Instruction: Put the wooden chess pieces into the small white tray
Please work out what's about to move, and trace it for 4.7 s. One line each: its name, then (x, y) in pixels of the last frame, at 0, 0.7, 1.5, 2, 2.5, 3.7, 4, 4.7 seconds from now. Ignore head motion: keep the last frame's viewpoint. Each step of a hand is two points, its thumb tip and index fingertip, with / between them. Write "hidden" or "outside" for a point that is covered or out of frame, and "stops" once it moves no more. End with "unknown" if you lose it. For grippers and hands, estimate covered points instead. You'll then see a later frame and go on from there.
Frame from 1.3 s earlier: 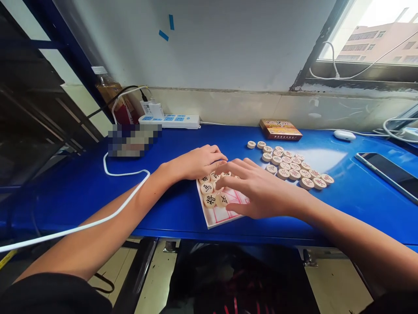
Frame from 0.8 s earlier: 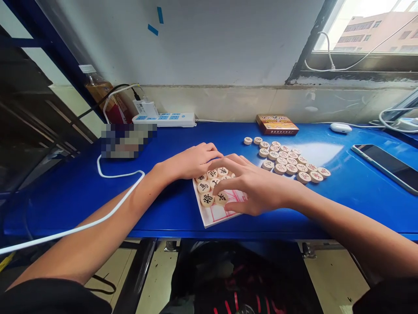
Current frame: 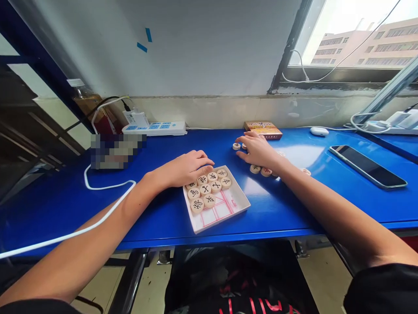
wooden chess piece with black 卒: (236, 146) (234, 152) (234, 152) (235, 150) (223, 196) stops
wooden chess piece with black 象: (245, 146) (245, 146) (245, 146) (245, 146) (245, 146) (245, 146) (244, 148) (231, 191)
right hand: (238, 151)/(237, 143) (234, 154)/(236, 153) (234, 154)/(235, 152) (235, 154)/(236, 150) (228, 198)/(221, 192) (247, 145)/(244, 140) (243, 148)/(240, 142) (236, 191)/(228, 186)

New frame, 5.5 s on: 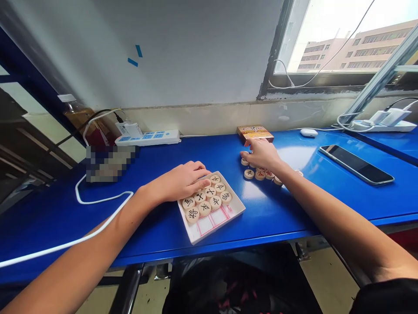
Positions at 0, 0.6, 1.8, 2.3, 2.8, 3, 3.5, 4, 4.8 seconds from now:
wooden chess piece with black 炮: (246, 155) (202, 225) (198, 228) stops
wooden chess piece with black 馬: (245, 161) (245, 161) (246, 162) (223, 205) (215, 218) (211, 220) stops
wooden chess piece with black 卒: (249, 174) (249, 174) (249, 174) (249, 174) (249, 174) (249, 174) (246, 173) (226, 212) (222, 213)
right hand: (243, 152)/(245, 147) (202, 231)/(206, 225) (244, 163)/(244, 159) (226, 210)/(221, 202) (221, 242)/(233, 223) (223, 229)/(234, 214) (248, 178)/(243, 175) (233, 213)/(237, 211) (253, 167)/(252, 166)

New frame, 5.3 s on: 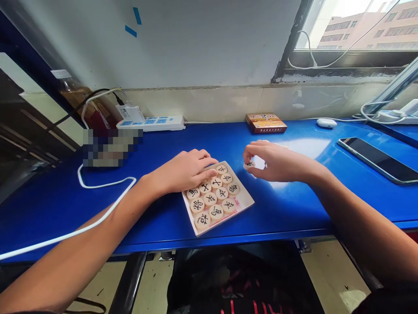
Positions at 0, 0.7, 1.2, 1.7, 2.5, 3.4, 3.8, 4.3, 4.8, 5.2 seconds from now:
wooden chess piece with black 車: (250, 164) (241, 197) (240, 201) stops
wooden chess piece with red 炮: hidden hidden hidden (262, 148) (235, 163) hidden hidden hidden hidden hidden
left hand: (217, 171)/(218, 165) (230, 181)/(226, 160) (221, 171)/(219, 160) (213, 161)/(217, 147) (208, 156)/(211, 149) (208, 157)/(212, 153) (209, 158)/(212, 155) (208, 158)/(212, 156) stops
right hand: (250, 170)/(248, 168) (245, 204)/(240, 199) (250, 163)/(249, 156) (260, 151)/(257, 142) (236, 164)/(237, 163) (240, 164)/(235, 158) (247, 166)/(239, 161) (246, 166)/(235, 161) (243, 164)/(236, 164) (237, 163)/(233, 162)

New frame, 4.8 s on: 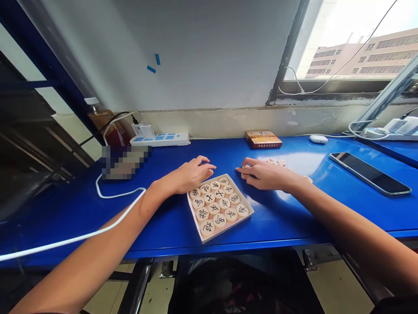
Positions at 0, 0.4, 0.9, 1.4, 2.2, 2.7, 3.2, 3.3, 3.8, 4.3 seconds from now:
wooden chess piece with red 炮: hidden hidden hidden hidden (234, 165) (235, 165) (210, 160) (211, 162) (207, 180) (203, 195)
right hand: (244, 176)/(238, 176) (239, 175)/(235, 174) (233, 174)/(234, 176) (234, 173)/(230, 173) (242, 160)/(249, 163) (232, 167)/(228, 163) (207, 155)/(221, 166) (207, 160)/(222, 169) (204, 179)/(219, 179) (210, 199)/(221, 198)

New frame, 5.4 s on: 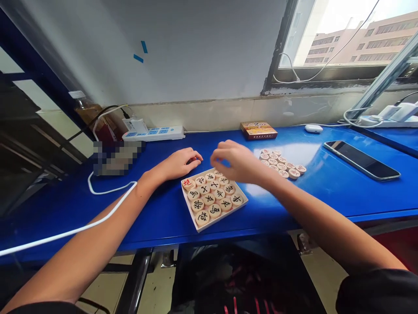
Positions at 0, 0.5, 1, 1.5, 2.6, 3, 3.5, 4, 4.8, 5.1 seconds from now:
wooden chess piece with red character: hidden (223, 163) (200, 188) (199, 180) stops
wooden chess piece with red character: (260, 172) (260, 172) (260, 172) (260, 172) (260, 172) (258, 171) (261, 171) (205, 178) stops
left hand: (200, 164)/(202, 164) (191, 184)/(187, 183) (190, 185)/(190, 183) (191, 184)/(190, 183) (196, 182)/(192, 182) (197, 183)/(195, 181) (198, 184)/(198, 181) (196, 183)/(197, 182) (206, 180)/(205, 179) (202, 188)/(203, 180)
right hand: (216, 164)/(215, 168) (225, 169)/(223, 165) (205, 189)/(200, 185) (201, 183)/(200, 179) (210, 179)/(203, 181) (259, 175)/(252, 171) (261, 171)/(257, 172) (207, 180)/(205, 180) (210, 180)/(206, 183) (205, 186)/(208, 184)

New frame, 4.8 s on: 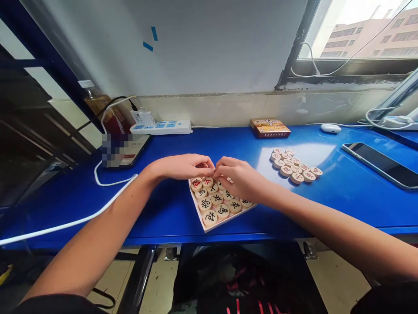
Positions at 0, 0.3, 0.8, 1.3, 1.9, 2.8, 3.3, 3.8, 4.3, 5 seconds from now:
wooden chess piece with red character: (276, 156) (276, 156) (276, 156) (276, 156) (276, 156) (273, 159) (230, 169) (227, 172) hidden hidden
left hand: (214, 176)/(212, 175) (210, 184)/(211, 176) (205, 180)/(207, 176) (211, 178)/(209, 177) (213, 176)/(209, 176) (217, 175)/(213, 175) (217, 175)/(213, 175) (217, 175)/(214, 175) (218, 174)/(212, 175) (222, 169)/(216, 171)
right hand: (219, 177)/(214, 180) (213, 183)/(216, 180) (212, 177)/(209, 177) (210, 176)/(213, 178) (216, 176)/(215, 178) (279, 160)/(268, 154) (232, 172)/(231, 171) (226, 171)/(224, 175) (226, 172)/(222, 176) (230, 177)/(224, 177)

